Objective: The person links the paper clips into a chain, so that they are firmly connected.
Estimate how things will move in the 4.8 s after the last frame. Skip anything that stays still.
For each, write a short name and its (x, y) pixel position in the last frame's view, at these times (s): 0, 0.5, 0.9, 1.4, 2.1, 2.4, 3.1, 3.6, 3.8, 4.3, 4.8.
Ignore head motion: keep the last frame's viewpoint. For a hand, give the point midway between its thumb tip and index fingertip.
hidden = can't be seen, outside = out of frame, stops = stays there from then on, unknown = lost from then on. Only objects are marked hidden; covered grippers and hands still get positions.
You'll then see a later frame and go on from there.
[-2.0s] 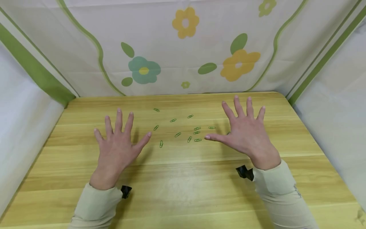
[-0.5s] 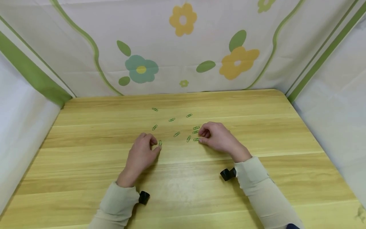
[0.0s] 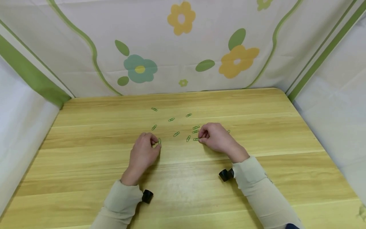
green paper clip: (160, 142) (161, 139) (162, 139) (167, 134) (173, 132) (174, 135) (173, 137) (175, 135) (175, 132) (178, 133) (178, 133)
green paper clip: (196, 139) (196, 139) (196, 139) (194, 135) (189, 130) stops
left hand: (157, 145) (157, 145) (157, 145) (165, 138) (171, 133) (171, 136) (169, 137) (173, 135) stops
right hand: (200, 140) (200, 141) (200, 141) (197, 137) (192, 133) (192, 133) (191, 131) (191, 131) (191, 129) stops

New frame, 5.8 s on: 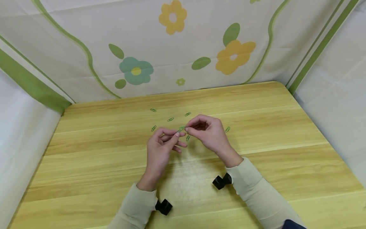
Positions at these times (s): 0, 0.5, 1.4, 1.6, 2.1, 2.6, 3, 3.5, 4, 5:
green paper clip: (183, 128) (182, 127) (182, 127) (182, 127) (182, 127) (182, 127) (186, 129) (189, 139) (183, 138) (181, 134)
green paper clip: (228, 129) (228, 129) (228, 129) (228, 129) (228, 129) (228, 129) (228, 129) (228, 129) (228, 129) (215, 131)
left hand: (178, 134) (180, 135) (178, 135) (179, 136) (180, 136) (178, 134) (179, 136) (190, 141) (184, 141) (182, 138)
right hand: (186, 128) (185, 130) (185, 131) (184, 130) (185, 130) (185, 130) (189, 130) (193, 141) (218, 122) (216, 131)

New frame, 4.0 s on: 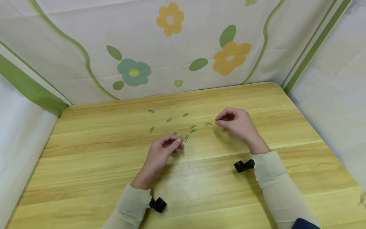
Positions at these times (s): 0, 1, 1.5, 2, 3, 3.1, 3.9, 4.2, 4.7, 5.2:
green paper clip: (181, 138) (180, 134) (182, 134) (184, 132) stops
green paper clip: (225, 130) (213, 130) (190, 124) (189, 127) stops
right hand: (216, 122) (214, 130) (192, 126) (190, 127) (190, 129) (190, 130) (189, 129) (190, 130) (190, 130) (190, 127)

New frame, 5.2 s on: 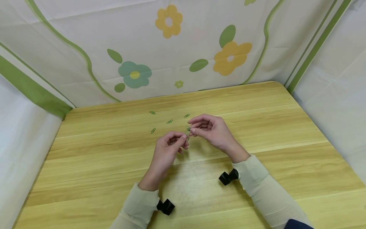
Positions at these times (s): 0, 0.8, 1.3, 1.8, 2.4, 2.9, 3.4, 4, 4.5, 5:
green paper clip: (188, 129) (187, 129) (188, 128) (189, 131) (177, 134) (172, 133) (170, 133) (172, 131) (174, 131) (177, 131)
green paper clip: (188, 139) (188, 139) (188, 139) (188, 139) (188, 139) (188, 139) (185, 141) (182, 127) stops
left hand: (187, 137) (187, 138) (184, 135) (183, 137) (177, 136) (172, 136) (170, 137) (172, 134) (174, 134) (177, 134)
right hand: (190, 128) (189, 130) (191, 129) (190, 130) (186, 132) (186, 140) (187, 141) (185, 129) (185, 126) (185, 125)

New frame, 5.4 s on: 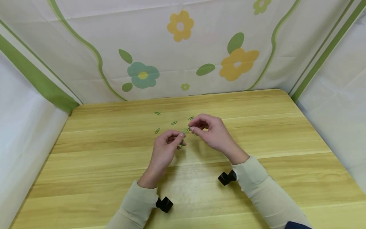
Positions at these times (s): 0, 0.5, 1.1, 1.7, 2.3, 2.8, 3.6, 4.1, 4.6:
green paper clip: (188, 130) (188, 132) (187, 135) (187, 136) (186, 136) (186, 136) (183, 139) (179, 136) (176, 136)
left hand: (184, 136) (186, 136) (186, 138) (186, 139) (181, 140) (178, 140) (182, 140) (178, 140) (176, 139)
right hand: (190, 128) (188, 133) (186, 139) (186, 140) (189, 139) (189, 136) (185, 135) (198, 134) (199, 136)

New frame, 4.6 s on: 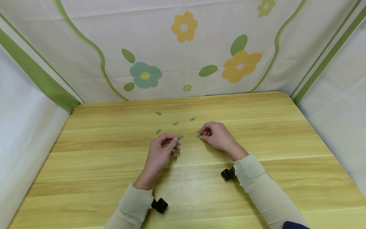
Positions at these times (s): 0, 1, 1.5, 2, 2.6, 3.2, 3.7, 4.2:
green paper clip: (198, 136) (198, 135) (198, 136) (195, 132) (190, 129) (186, 129) stops
right hand: (200, 137) (201, 136) (201, 137) (197, 133) (191, 130) (187, 130) stops

